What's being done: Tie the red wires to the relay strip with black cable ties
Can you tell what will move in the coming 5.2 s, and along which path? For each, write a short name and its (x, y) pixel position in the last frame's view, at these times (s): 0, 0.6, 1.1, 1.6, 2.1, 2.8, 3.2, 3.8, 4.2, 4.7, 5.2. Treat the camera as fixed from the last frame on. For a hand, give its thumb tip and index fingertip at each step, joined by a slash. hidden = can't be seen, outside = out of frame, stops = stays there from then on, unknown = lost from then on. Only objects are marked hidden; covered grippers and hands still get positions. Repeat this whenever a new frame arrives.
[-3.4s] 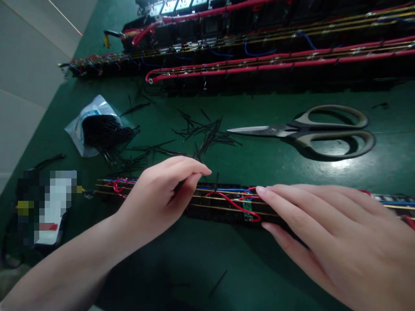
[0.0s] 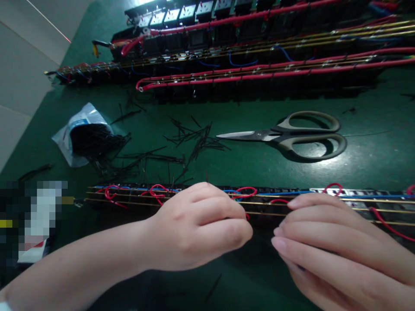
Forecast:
black cable tie: hidden hidden (297, 180) (262, 194) (252, 201) (236, 198) (233, 197) (232, 195) stops
left hand: (244, 228)/(246, 233) (228, 204)/(240, 199) (231, 202)/(234, 194) (231, 203)/(225, 192) (228, 203)/(225, 194) (232, 202)/(226, 192) (232, 203)/(226, 189) (234, 202)/(220, 194) (233, 202)/(221, 192) (229, 205)/(234, 191) (227, 207)/(237, 182)

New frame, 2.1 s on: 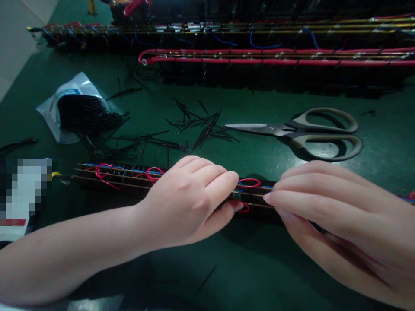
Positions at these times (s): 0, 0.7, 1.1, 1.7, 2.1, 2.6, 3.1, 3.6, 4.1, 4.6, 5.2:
black cable tie: (263, 198) (244, 193) (240, 191) (239, 189) (244, 191) (241, 189) (242, 188) (243, 185) (246, 187) stops
left hand: (234, 197)/(230, 187) (238, 196)/(230, 185) (238, 197)/(230, 182) (240, 197)/(224, 187) (240, 196)/(225, 185) (235, 199)/(240, 185) (235, 201)/(247, 176) (239, 209)/(248, 176) (232, 204)/(247, 181) (232, 203)/(247, 185) (233, 202)/(248, 185)
right hand: (284, 206)/(269, 216) (267, 203)/(250, 201) (264, 201)/(246, 199) (262, 200)/(248, 198) (263, 199)/(255, 204) (264, 198)/(248, 200) (264, 201)/(249, 200) (262, 202)/(252, 201) (263, 200)/(259, 206) (263, 201)/(260, 206) (261, 199)/(256, 206)

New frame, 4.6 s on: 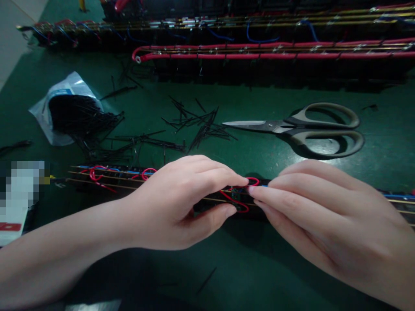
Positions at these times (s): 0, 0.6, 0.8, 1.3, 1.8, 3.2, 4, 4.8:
left hand: (231, 203)/(246, 184) (232, 202)/(247, 184) (231, 201)/(246, 185) (232, 201)/(247, 186) (231, 200)/(246, 185) (222, 185)/(236, 188) (228, 183)/(240, 188) (234, 184)/(240, 188)
right hand: (263, 200)/(259, 206) (261, 199)/(255, 205) (262, 199)/(259, 205) (263, 199)/(258, 205) (262, 201)/(256, 203) (259, 200)/(254, 201) (258, 194)/(253, 197) (256, 194)/(253, 200)

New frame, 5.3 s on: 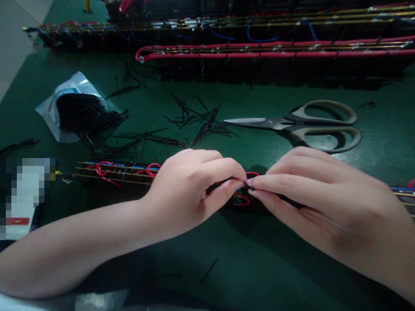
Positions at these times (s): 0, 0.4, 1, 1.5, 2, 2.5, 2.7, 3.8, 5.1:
black cable tie: (247, 185) (247, 185) (248, 183) (253, 185) (252, 185) (252, 185) (251, 185) (252, 183) (250, 177)
left hand: (237, 176)/(242, 182) (235, 176)/(241, 181) (237, 176)/(241, 182) (245, 182)/(244, 184) (242, 182)/(244, 180) (237, 177)/(248, 176) (237, 176)/(247, 176) (235, 173)/(244, 176) (239, 177)/(246, 176)
right hand: (257, 187)/(255, 197) (258, 187)/(257, 197) (253, 186)/(250, 189) (255, 186)/(250, 192) (255, 185)/(256, 191) (257, 187)/(253, 188) (261, 188)/(254, 191) (263, 182)/(256, 189) (264, 173)/(253, 183)

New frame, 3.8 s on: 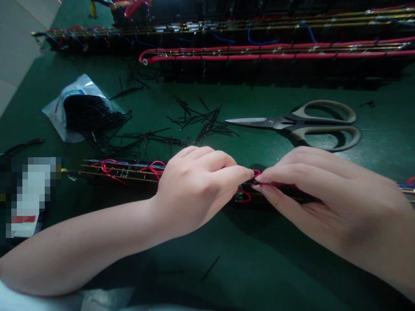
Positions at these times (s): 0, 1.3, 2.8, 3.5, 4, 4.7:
black cable tie: (254, 181) (250, 174) (256, 177) (245, 169) (244, 168) (245, 164)
left hand: (237, 171)/(245, 174) (241, 175)/(247, 174) (236, 170)/(245, 176) (244, 163)/(243, 169) (240, 158)/(243, 164) (239, 161)/(243, 169)
right hand: (264, 179)/(257, 186) (266, 171)/(255, 180) (272, 182)/(273, 199) (261, 175)/(250, 175) (258, 178)/(246, 176) (257, 186)/(246, 183)

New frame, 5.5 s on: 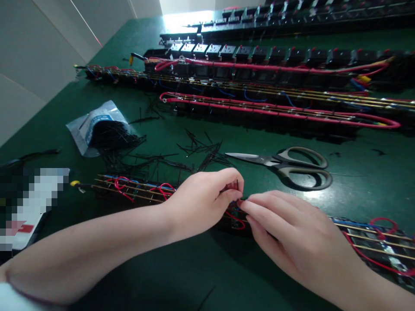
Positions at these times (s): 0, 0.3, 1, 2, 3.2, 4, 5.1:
black cable tie: hidden hidden (187, 168) (187, 171) (185, 170) (192, 148) hidden
left hand: (234, 189)/(238, 196) (227, 184)/(233, 183) (179, 161)/(181, 168) (184, 165)/(185, 171) (184, 164)/(183, 170) (180, 149)/(181, 152) (255, 233)/(259, 235)
right hand: (252, 213)/(239, 209) (254, 211)/(241, 210) (253, 214)/(240, 209) (254, 214)/(240, 210) (254, 215)/(239, 210) (255, 215)/(241, 210) (257, 224)/(242, 216)

